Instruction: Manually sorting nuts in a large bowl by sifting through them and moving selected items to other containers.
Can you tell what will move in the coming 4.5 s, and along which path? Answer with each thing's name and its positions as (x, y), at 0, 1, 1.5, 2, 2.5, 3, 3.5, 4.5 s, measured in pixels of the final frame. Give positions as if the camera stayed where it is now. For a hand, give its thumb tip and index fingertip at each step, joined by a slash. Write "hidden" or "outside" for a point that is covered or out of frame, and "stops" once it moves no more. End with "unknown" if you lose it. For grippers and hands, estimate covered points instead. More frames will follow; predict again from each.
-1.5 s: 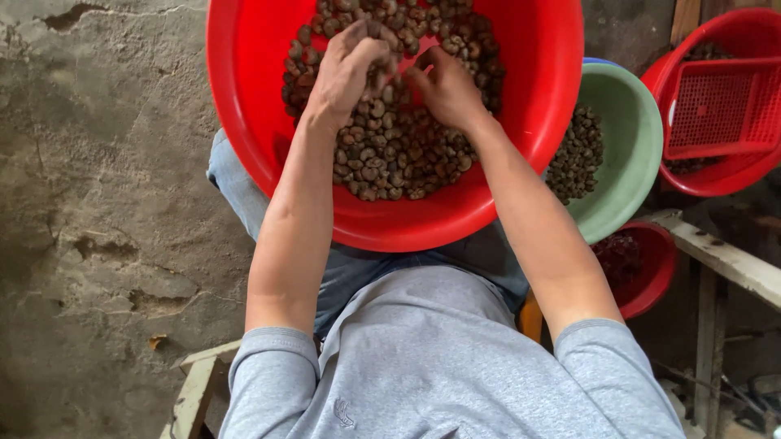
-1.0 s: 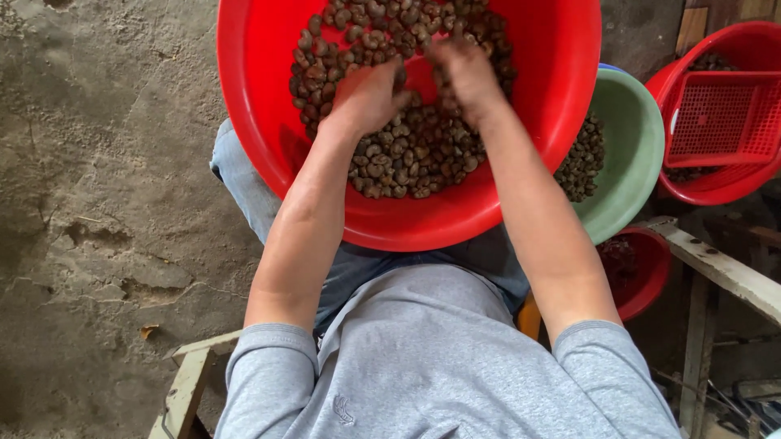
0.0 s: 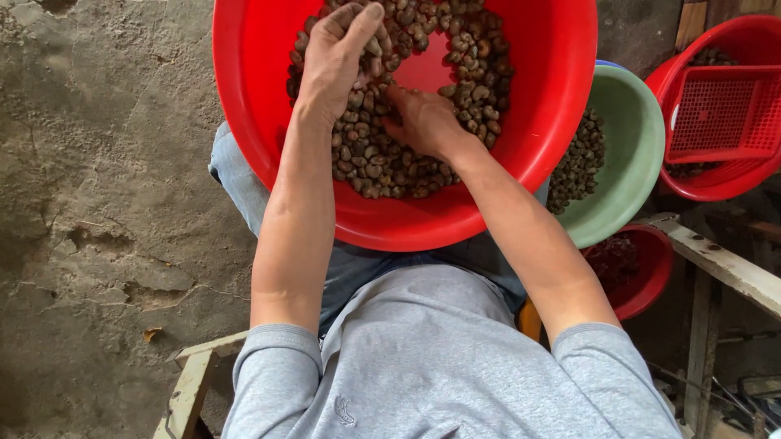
handful of cashew nuts: (454, 87) (434, 92) (439, 92) (463, 90) (643, 129) (618, 176) hidden hidden
left hand: (372, 14)/(384, 23) (396, 76)/(385, 54) (424, 60)/(419, 33) (403, 65)/(380, 24) (473, 154)/(478, 105) (462, 147)/(476, 115) (421, 111)/(434, 85) (401, 86)/(405, 63)
right hand: (391, 122)/(392, 96) (450, 47)/(424, 74) (457, 35)/(434, 62) (473, 49)/(457, 58) (684, 104)/(663, 102) (665, 146)/(655, 139) (644, 107)/(646, 91) (426, 118)/(429, 100)

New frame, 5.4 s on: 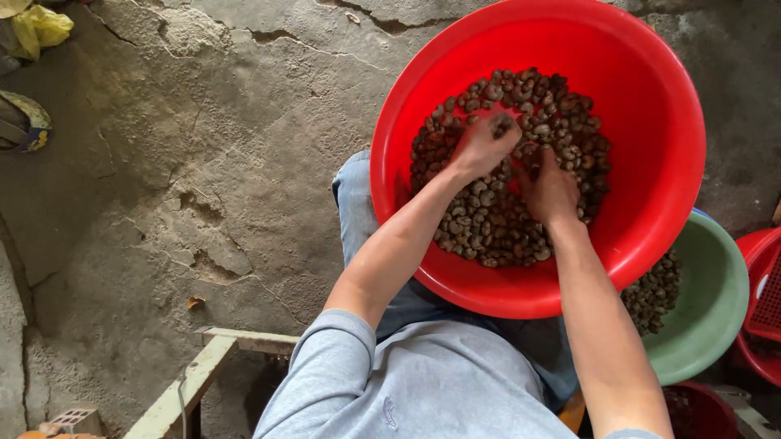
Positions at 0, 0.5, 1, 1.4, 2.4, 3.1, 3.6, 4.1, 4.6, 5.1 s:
handful of cashew nuts: hidden hidden hidden hidden hidden (545, 195) (561, 191) hidden hidden hidden
left hand: (514, 133)/(517, 132) (498, 157)/(508, 140) (498, 159)/(505, 142) (491, 162)/(496, 148) (483, 156)/(489, 137) (489, 158)/(494, 149) (498, 108)/(515, 106) (517, 151)/(501, 146) (534, 131)/(534, 140) (530, 139)/(534, 137)
right hand: (515, 168)/(536, 155) (519, 167)/(533, 164) (509, 169)/(523, 161) (511, 192)/(525, 161) (509, 182)/(517, 170) (556, 146)/(546, 172) (578, 156)/(566, 165) (564, 159)/(564, 165) (528, 165)/(549, 149) (526, 172)/(542, 156)

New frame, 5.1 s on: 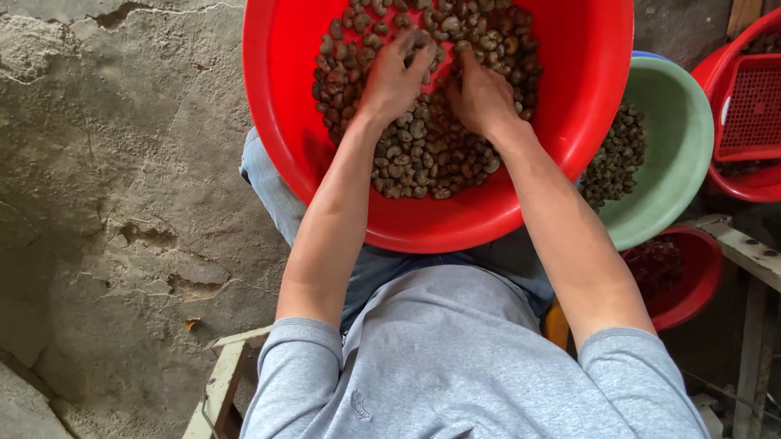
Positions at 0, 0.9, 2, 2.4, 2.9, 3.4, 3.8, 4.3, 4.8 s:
handful of cashew nuts: hidden (500, 79) (482, 96) (463, 100) (434, 101) (439, 105) (480, 98) hidden hidden
left hand: (430, 48)/(436, 44) (434, 85)/(434, 76) (462, 73)/(454, 49) (449, 56)/(453, 46) (456, 48)/(448, 34) (409, 29)/(408, 21) (395, 30)/(409, 26) (372, 15)/(407, 28) (429, 31)/(476, 20)
right hand: (451, 85)/(462, 60) (500, 63)/(493, 44) (475, 65)/(468, 63) (474, 54)/(453, 71) (457, 51)/(415, 72) (437, 69)/(423, 73) (485, 58)/(461, 72) (454, 89)/(459, 77) (513, 56)/(464, 57)

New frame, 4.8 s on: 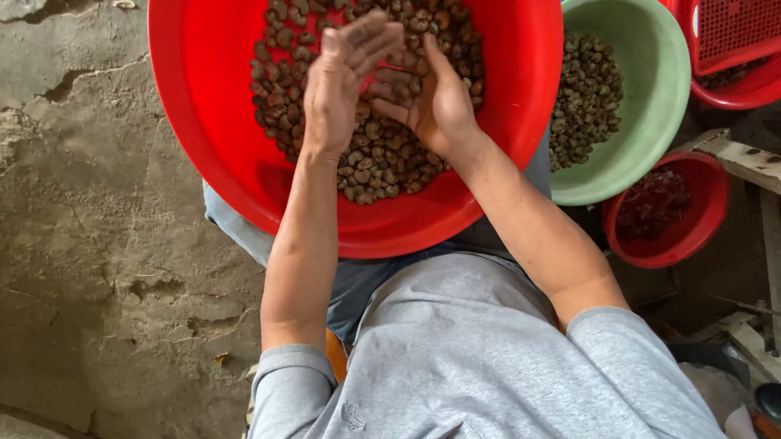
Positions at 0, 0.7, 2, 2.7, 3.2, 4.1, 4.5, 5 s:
left hand: (324, 46)/(378, 18) (358, 64)/(361, 67) (371, 128)/(371, 102) (341, 49)/(352, 45) (362, 86)/(345, 78) (353, 103)/(341, 90) (368, 100)/(357, 98) (357, 48)/(365, 43)
right hand: (433, 41)/(388, 53) (548, 47)/(549, 15) outside (408, 86)/(411, 64) (417, 27)/(409, 15) (383, 61)/(382, 57) (397, 50)/(402, 42) (379, 76)/(389, 57)

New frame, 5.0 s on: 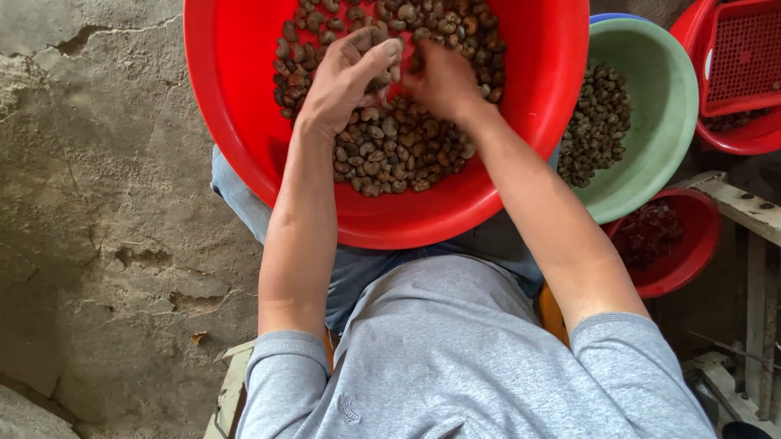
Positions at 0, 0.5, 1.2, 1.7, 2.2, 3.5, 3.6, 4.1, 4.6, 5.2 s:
handful of cashew nuts: hidden hidden (413, 96) (399, 80) (607, 38) hidden hidden hidden hidden hidden
left hand: (391, 49)/(397, 45) (368, 92)/(363, 88) (379, 76)/(369, 73) (378, 41)/(387, 27) (396, 77)/(371, 26) (343, 30)/(348, 29) (360, 48)/(356, 47) (375, 70)/(361, 68) (352, 32)/(369, 35) (380, 63)/(384, 38)
right hand: (401, 79)/(412, 63) (397, 67)/(400, 62) (402, 60)/(390, 66) (412, 36)/(380, 58) outside/(618, 3) (422, 63)/(425, 45) (409, 73)/(421, 53) (434, 38)/(423, 29) (404, 66)/(413, 36) (426, 24)/(411, 11)

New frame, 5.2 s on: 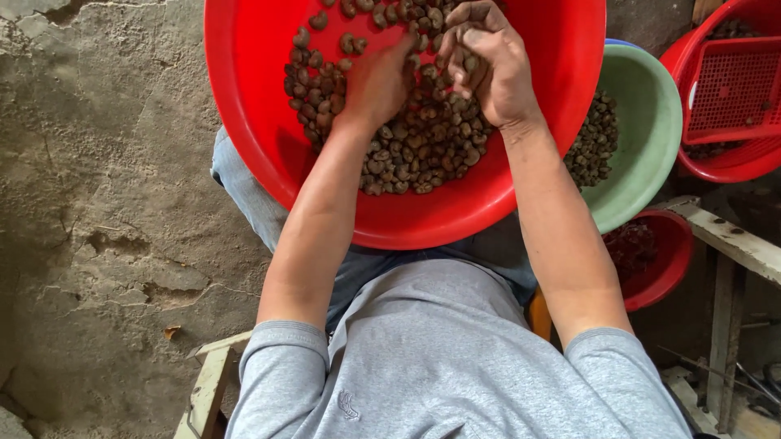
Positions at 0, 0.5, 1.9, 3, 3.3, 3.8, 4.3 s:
handful of cashew nuts: (471, 63) hidden hidden hidden hidden (418, 77) (587, 23)
left hand: (407, 66)/(415, 43) (409, 80)/(395, 59) (409, 40)/(398, 42) (403, 67)/(394, 56) (403, 30)/(407, 55) (430, 65)/(429, 30) (385, 126)/(363, 92)
right hand: (470, 34)/(458, 19) (432, 84)/(445, 53) (421, 78)/(438, 52) (425, 72)/(432, 50) (420, 65)/(431, 71) (434, 38)/(422, 64) outside

